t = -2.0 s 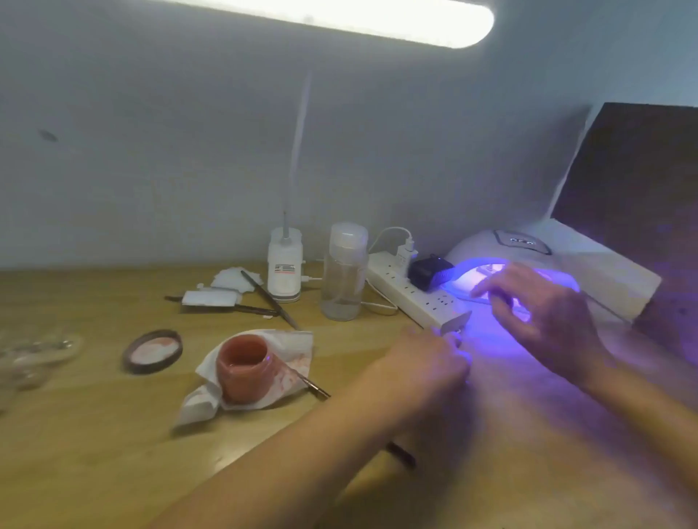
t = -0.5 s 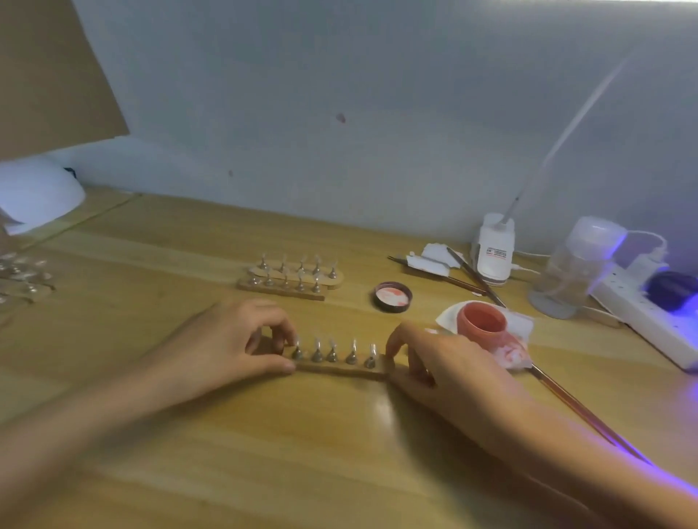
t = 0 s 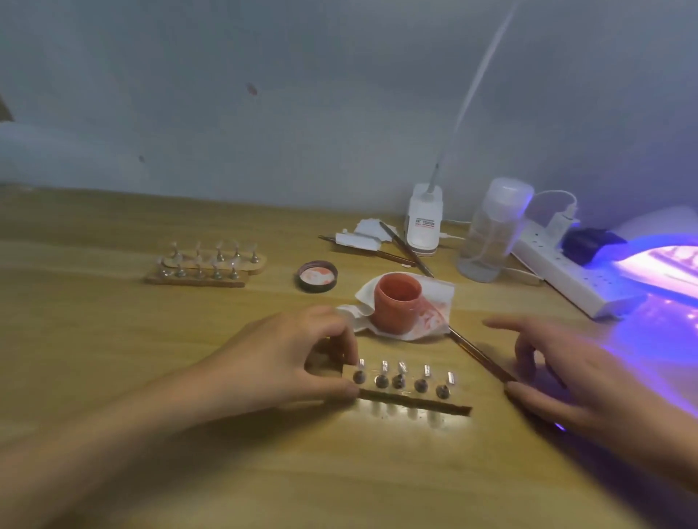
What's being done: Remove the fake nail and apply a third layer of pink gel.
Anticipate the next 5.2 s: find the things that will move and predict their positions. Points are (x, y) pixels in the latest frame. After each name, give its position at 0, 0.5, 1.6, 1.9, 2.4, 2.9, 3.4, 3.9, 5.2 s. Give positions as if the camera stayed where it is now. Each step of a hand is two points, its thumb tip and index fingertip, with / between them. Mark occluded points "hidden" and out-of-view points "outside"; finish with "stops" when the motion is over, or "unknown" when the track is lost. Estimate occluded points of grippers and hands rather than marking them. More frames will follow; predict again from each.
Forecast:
brown gel brush: (493, 368) hidden (454, 254) (448, 258) (469, 271) (461, 270) (457, 271) (457, 270) (467, 267)
fake nail on metal peg: (360, 372) (362, 370) (358, 277) (366, 276) (377, 286) stops
left hand: (361, 396)/(357, 362) (367, 379)/(372, 374) (367, 287)/(363, 282) (374, 284)/(369, 278) (372, 291)/(371, 287) stops

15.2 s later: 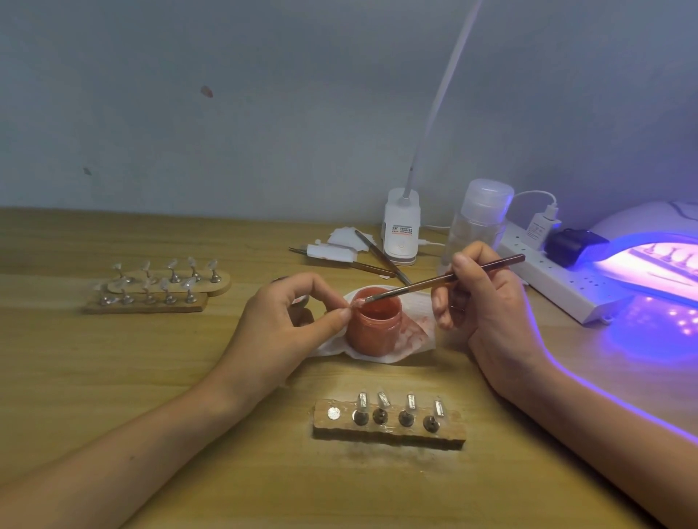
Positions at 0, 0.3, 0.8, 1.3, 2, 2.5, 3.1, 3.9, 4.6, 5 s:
brown gel brush: (441, 280) (445, 280) (461, 280) (485, 278) (435, 282) (440, 281) (445, 280) (462, 280) (490, 273) (485, 273)
fake nail on metal peg: (354, 305) (354, 305) (353, 306) (354, 307) (355, 306) (354, 307) (355, 307) (351, 304) (333, 384) (338, 410)
left hand: (351, 312)/(347, 313) (350, 312)/(343, 315) (352, 310)/(345, 313) (351, 313)/(342, 314) (354, 307)/(346, 307) (352, 312)/(345, 311) (352, 312)/(347, 311) (349, 311)/(345, 309) (340, 389)/(338, 379) (343, 419)/(341, 413)
right hand: (452, 252)/(456, 276) (457, 251)/(461, 273) (473, 252)/(476, 276) (491, 267)/(493, 266) (452, 254)/(454, 279) (456, 252)/(460, 277) (461, 249)/(466, 276) (475, 248)/(481, 275) (503, 242)/(505, 269) (498, 242)/(501, 267)

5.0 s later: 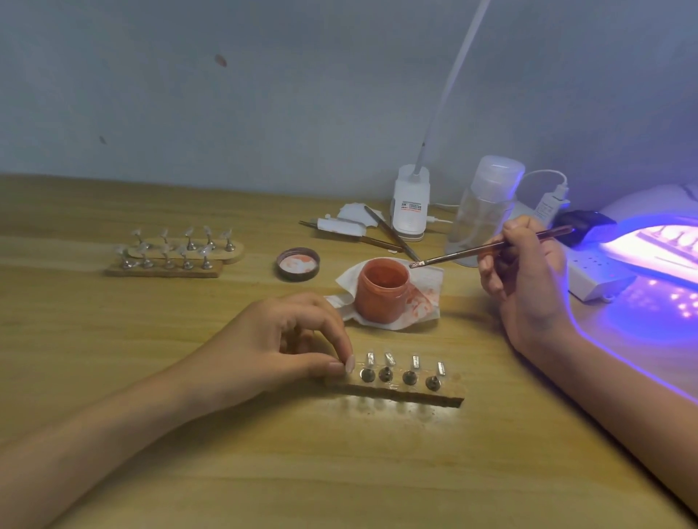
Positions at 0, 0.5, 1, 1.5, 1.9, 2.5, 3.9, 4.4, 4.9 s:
wooden nail stand base: (395, 385) (395, 386) (377, 381) (379, 376) stops
brown gel brush: (491, 248) (489, 249) (489, 248) (486, 249) (486, 249) (444, 242) (456, 245) (447, 247) (447, 247)
fake nail on metal peg: (348, 365) (343, 362) (326, 364) stops
fake nail on metal peg: (369, 369) (368, 370) (351, 369) (356, 359) (356, 365) (358, 369) (353, 267) (362, 271) (362, 272)
left hand: (352, 375)/(350, 369) (351, 390)/(356, 365) (341, 394)/(344, 363) (361, 372)/(358, 356) (362, 374)/(356, 366) (361, 379)/(357, 372) (360, 277)/(355, 269) stops
right hand: (505, 218)/(507, 241) (504, 217)/(504, 242) (503, 216)/(504, 244) (502, 218)/(498, 243) (500, 219)/(502, 243) (435, 216)/(447, 241) (464, 223)/(472, 241) (463, 225)/(463, 243) (458, 223)/(460, 244)

